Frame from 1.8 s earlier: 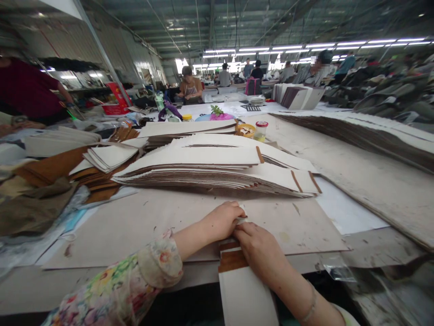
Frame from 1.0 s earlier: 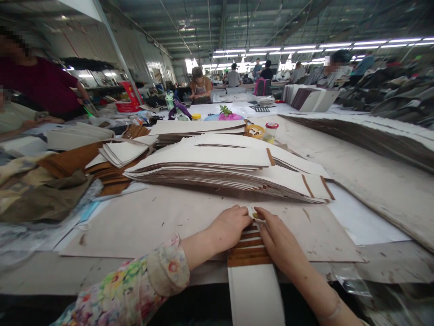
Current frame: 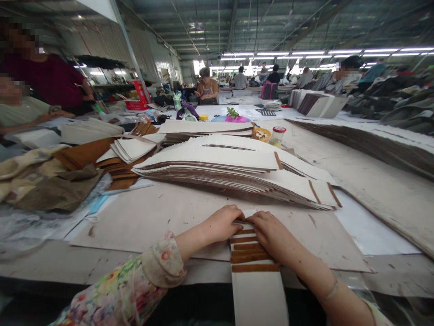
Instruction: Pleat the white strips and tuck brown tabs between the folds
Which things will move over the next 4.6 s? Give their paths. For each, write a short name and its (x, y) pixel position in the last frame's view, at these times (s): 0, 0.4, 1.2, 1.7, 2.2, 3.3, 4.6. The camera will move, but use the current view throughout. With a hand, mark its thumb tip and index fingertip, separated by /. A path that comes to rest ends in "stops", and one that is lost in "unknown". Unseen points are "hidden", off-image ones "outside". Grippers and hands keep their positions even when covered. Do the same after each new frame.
bundle of white strips with brown ends: (257, 278) (256, 274) (253, 275) (254, 275) (252, 275) (253, 276) (254, 266)
left hand: (241, 227)/(245, 223) (241, 229)/(242, 228) (233, 229)/(235, 229) (224, 234)/(235, 229) (245, 213)/(242, 211) (253, 222)/(254, 223) (238, 221)/(240, 214)
right hand: (259, 228)/(246, 225) (258, 230)/(247, 230) (246, 228)/(239, 231) (248, 230)/(248, 233) (250, 230)/(250, 235) (252, 231)/(250, 236) (250, 222)/(246, 215)

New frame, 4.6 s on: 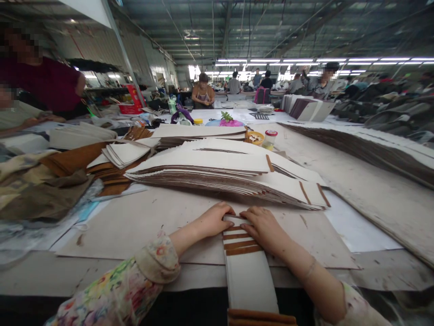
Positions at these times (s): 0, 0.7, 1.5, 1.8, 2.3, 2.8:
bundle of white strips with brown ends: (248, 269) (246, 269) (246, 270) (248, 272) (251, 278) (252, 281)
left hand: (231, 224)/(234, 217) (231, 225)/(232, 222) (222, 227)/(228, 223) (219, 236)/(225, 229) (237, 293)/(233, 248) (234, 287)/(226, 238)
right hand: (244, 224)/(240, 217) (240, 223)/(236, 224) (247, 227)/(235, 224) (253, 228)/(240, 224) (252, 218)/(245, 217) (266, 237)/(250, 225)

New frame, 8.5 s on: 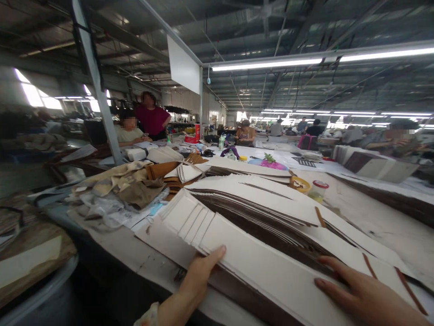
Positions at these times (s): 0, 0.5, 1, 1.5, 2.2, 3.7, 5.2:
bundle of white strips with brown ends: (271, 276) (256, 269) (249, 271) (248, 270) (242, 266) (238, 266) (229, 255)
left hand: (224, 249)/(222, 244) (212, 256)/(211, 270) (206, 258)/(207, 240) (205, 260)/(205, 244) (195, 258)/(196, 245) (189, 248)/(188, 244) (178, 247)/(184, 235)

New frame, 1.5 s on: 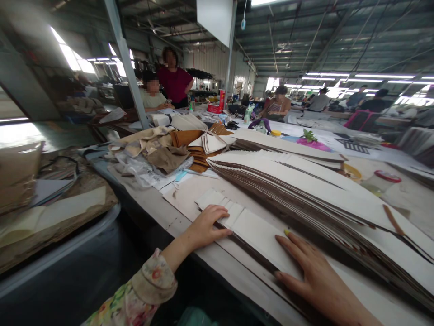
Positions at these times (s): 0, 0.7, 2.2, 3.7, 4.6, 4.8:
bundle of white strips with brown ends: (278, 254) (271, 248) (267, 247) (257, 234) stops
left hand: (231, 233)/(230, 218) (220, 228)/(222, 217) (214, 218)/(213, 214) (203, 215)/(208, 204) (206, 213)/(209, 203) (207, 214)/(211, 204)
right hand: (281, 271)/(280, 238) (272, 264)/(272, 233) (269, 263)/(269, 233) (266, 246)/(247, 229) (267, 249)/(245, 229) (273, 253)/(249, 231)

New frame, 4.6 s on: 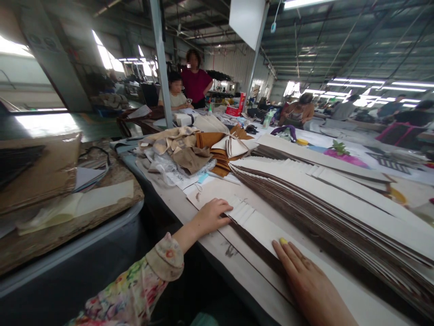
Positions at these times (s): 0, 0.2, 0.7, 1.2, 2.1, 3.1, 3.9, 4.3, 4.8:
bundle of white strips with brown ends: (288, 251) (289, 250) (290, 251) (288, 251) (289, 251) (292, 252) (298, 252) (294, 255) (295, 255)
left hand: (231, 220)/(234, 210) (233, 222)/(236, 211) (233, 220)/(235, 212) (229, 217)/(232, 212) (226, 216)/(234, 205) (230, 220)/(232, 204) (245, 201)/(247, 189) (230, 206)/(233, 194) (230, 209)/(233, 194)
right hand: (301, 272)/(275, 245) (307, 278)/(281, 248) (306, 273)/(280, 247) (301, 272)/(280, 247) (308, 279)/(281, 249) (288, 276)/(283, 250) (283, 271)/(287, 246) (302, 277)/(285, 250) (310, 284)/(289, 254)

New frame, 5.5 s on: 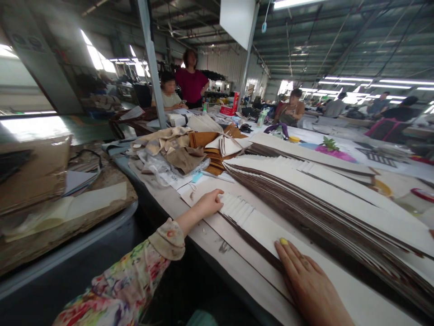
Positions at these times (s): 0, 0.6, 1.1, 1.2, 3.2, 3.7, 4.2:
bundle of white strips with brown ends: (287, 247) (289, 251) (296, 255) (296, 256) (330, 153) (319, 156) (317, 164)
left hand: (221, 205)/(225, 195) (226, 196)/(219, 201) (240, 208)/(236, 219) (255, 223)/(252, 227) unknown
right hand: (299, 271)/(277, 247) (295, 272)/(277, 247) (298, 272)/(277, 246) (298, 270)/(278, 245) (374, 160)/(354, 151) (349, 162)/(330, 155) (347, 169)/(328, 164)

